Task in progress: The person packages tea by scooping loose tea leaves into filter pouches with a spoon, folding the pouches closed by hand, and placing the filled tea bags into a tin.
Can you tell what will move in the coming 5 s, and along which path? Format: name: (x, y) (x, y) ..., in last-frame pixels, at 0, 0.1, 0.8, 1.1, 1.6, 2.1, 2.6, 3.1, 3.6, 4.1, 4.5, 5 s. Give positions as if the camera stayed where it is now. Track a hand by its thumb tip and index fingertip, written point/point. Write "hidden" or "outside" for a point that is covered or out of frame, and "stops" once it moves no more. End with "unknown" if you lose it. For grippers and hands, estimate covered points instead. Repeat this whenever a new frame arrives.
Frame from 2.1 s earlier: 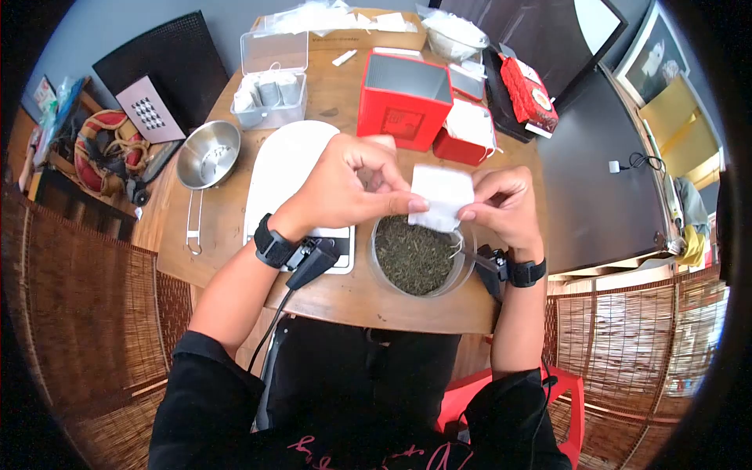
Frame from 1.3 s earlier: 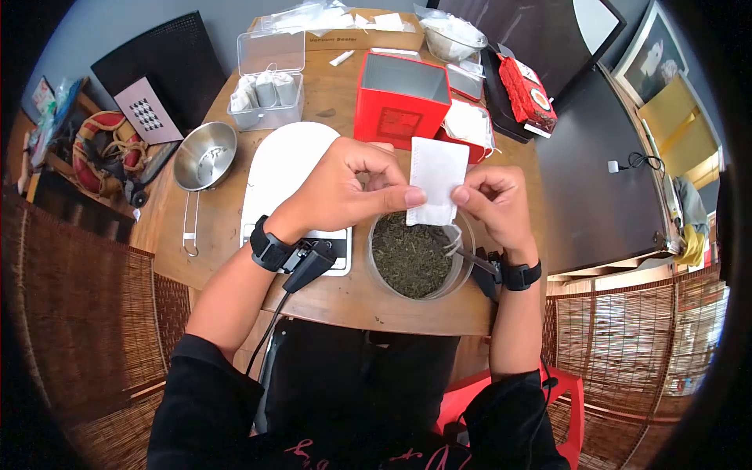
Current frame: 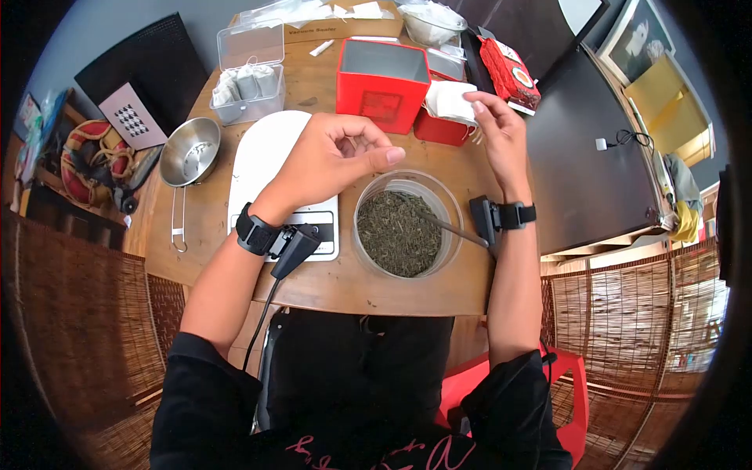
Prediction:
white drawstring tea pouch: (224, 90) (224, 90) (224, 90) (223, 88) (220, 84) (352, 94) (398, 140) (409, 134) (402, 132) (430, 134) (426, 146) (416, 171)
clear round tub of tea leaves: (407, 226) (407, 226) (407, 226) (407, 226) (407, 226) (407, 226) (407, 226) (407, 226) (407, 226) (407, 226) (396, 210) (396, 214)
left hand: (395, 160)/(384, 160) (394, 161)/(384, 162) (357, 124)/(350, 118) (262, 90)/(237, 80) (258, 83)/(230, 75) (342, 102)/(345, 71) (397, 155)/(395, 101) (385, 141)/(386, 112) (376, 131)/(378, 123) (392, 186)/(385, 165) (377, 160)/(382, 148) (400, 167)/(398, 158)
right hand: (478, 102)/(468, 95) (471, 106)/(461, 99) (439, 125)/(440, 118) (439, 127)/(443, 117) (439, 128)/(443, 118) (448, 124)/(449, 111) (416, 161)/(412, 146) (421, 154)/(418, 143) (419, 153)/(418, 145) (438, 145)/(435, 132) (439, 143)/(436, 130) (442, 148)/(435, 139)

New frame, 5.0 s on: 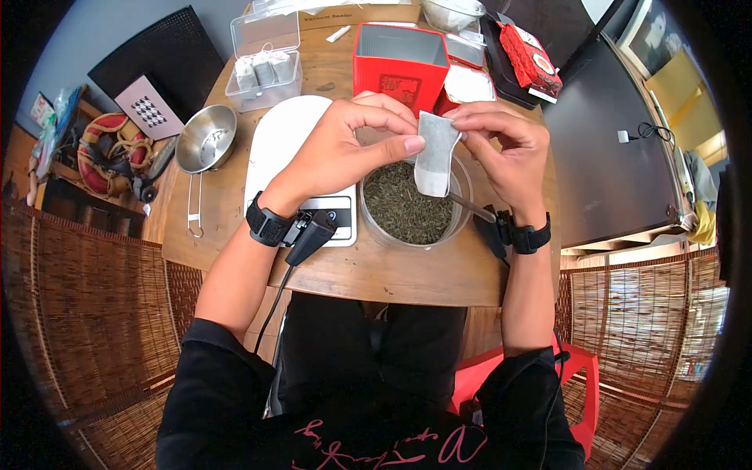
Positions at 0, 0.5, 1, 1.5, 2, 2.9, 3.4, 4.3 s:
white drawstring tea pouch: (435, 154) (434, 158) (429, 157) (422, 159) (422, 162) (425, 164) (425, 168) (419, 157)
left hand: (418, 150)/(416, 142) (414, 145)/(412, 133) (403, 140)/(407, 132) (405, 137)/(404, 128) (401, 140)/(405, 132) (398, 149)/(397, 146) (400, 146)/(404, 139) (405, 140)/(408, 129)
right hand: (461, 131)/(454, 122) (463, 136)/(451, 133) (459, 136)/(452, 130) (444, 149)/(443, 138) (446, 150)/(445, 142) (448, 150)/(447, 142) (446, 152)/(446, 143) (437, 162)/(443, 153)

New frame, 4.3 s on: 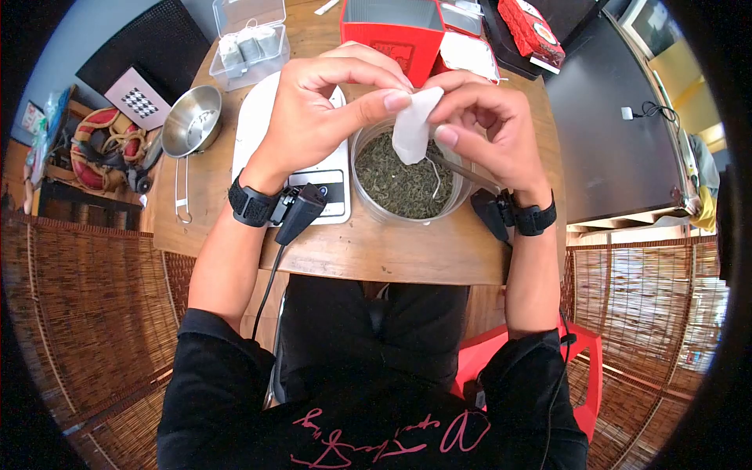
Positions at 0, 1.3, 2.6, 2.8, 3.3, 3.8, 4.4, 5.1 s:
white drawstring tea pouch: (414, 125) (427, 98) (426, 103) (435, 103) (469, 43) (457, 53) (467, 57) (467, 57)
left hand: (397, 105)/(401, 94) (402, 136)/(419, 60) (398, 104)/(394, 86) (400, 109)/(395, 86) (401, 122)/(395, 102) (394, 119)/(394, 104) (389, 116)/(390, 103) (394, 112)/(389, 102)
right hand: (434, 130)/(441, 120) (448, 94)/(464, 84) (442, 122)/(454, 89) (453, 106)/(462, 84) (485, 40)/(492, 40) (461, 63)/(464, 57) outside (275, 31)/(274, 23)

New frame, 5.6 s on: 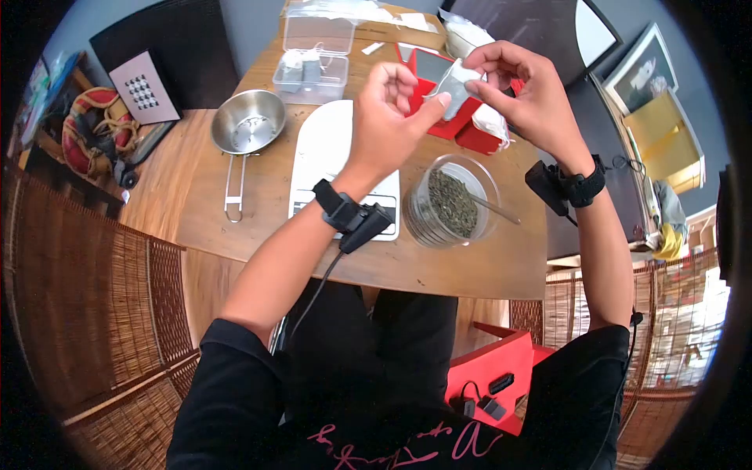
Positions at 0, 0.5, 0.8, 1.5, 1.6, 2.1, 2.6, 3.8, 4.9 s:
white drawstring tea pouch: (454, 90) (466, 143) (468, 147) (470, 136) (470, 134) (469, 170) (469, 179) (478, 177) (476, 174)
left hand: (441, 97)/(426, 84) (469, 138)/(468, 127) (472, 143)/(470, 130) (472, 149)/(472, 123) (470, 151)/(470, 117) (470, 171)/(473, 140) (468, 159)/(471, 141) (470, 153)/(470, 153) (471, 147)/(470, 142)
right hand: (471, 84)/(469, 69) (488, 149)/(494, 139) (491, 157)/(498, 147) (491, 148)/(497, 142) (492, 151)/(498, 146) (486, 175)/(484, 165) (486, 181)/(484, 173) (495, 168)/(488, 160) (490, 176)/(486, 168)

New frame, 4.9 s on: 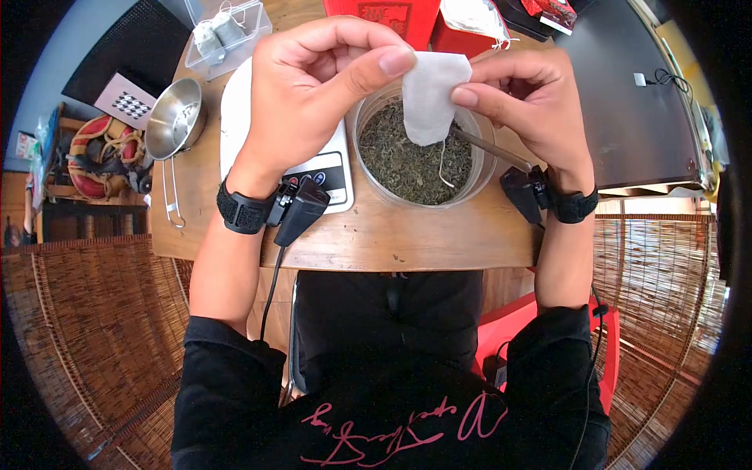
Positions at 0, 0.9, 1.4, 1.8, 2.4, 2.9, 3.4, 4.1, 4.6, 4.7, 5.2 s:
white drawstring tea pouch: (431, 96) (452, 72) (443, 77) (442, 72) (443, 78) (448, 79) (439, 81) (441, 81) (500, 20) outside outside
left hand: (393, 54)/(399, 47) (405, 98)/(402, 87) (409, 117)/(413, 93) (403, 102)/(401, 91) (403, 101)/(400, 94) (411, 102)/(407, 82) (412, 99)/(415, 90) (420, 102)/(412, 89) (406, 61)/(410, 60) (405, 60)/(409, 55) (408, 64)/(405, 54)
right hand: (459, 95)/(452, 82) (468, 75)/(461, 68) (476, 78)/(468, 74) (480, 72)/(467, 66) (468, 74)/(467, 68) (476, 67)/(471, 60) (467, 83)/(464, 74) (455, 93)/(458, 81) (512, 40)/(504, 35) (527, 17)/(516, 16) (470, 12)/outside

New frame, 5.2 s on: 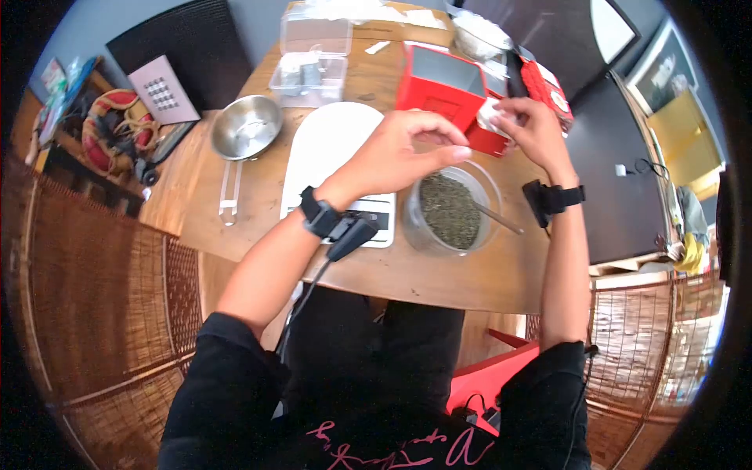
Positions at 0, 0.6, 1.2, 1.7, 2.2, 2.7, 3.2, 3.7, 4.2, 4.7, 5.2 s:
white drawstring tea pouch: (493, 115) (479, 120) hidden hidden hidden hidden hidden hidden hidden hidden hidden
white drawstring tea pouch: (310, 73) (310, 73) (309, 73) (317, 59) (466, 140) (456, 153) (448, 145) (442, 139) (456, 147) (451, 142) (457, 146)
left hand: (465, 156)/(460, 147) (456, 175)/(450, 157) (450, 174)/(449, 152) (453, 156)/(450, 146) (454, 128)/(453, 118) (452, 132)/(450, 125) (446, 120)/(445, 117) (443, 116)/(442, 114) (459, 157)/(460, 133) (462, 155)/(463, 130) (463, 165)/(465, 135)
right hand: (498, 118)/(502, 106) (488, 69)/(493, 67) (307, 82)/(301, 73) (335, 54)/(329, 44) (486, 134)/(492, 123) (478, 144)/(475, 127) (464, 142)/(462, 124) (457, 142)/(469, 137) (473, 135)/(475, 127) (479, 146)/(483, 139) (492, 131)/(484, 119)

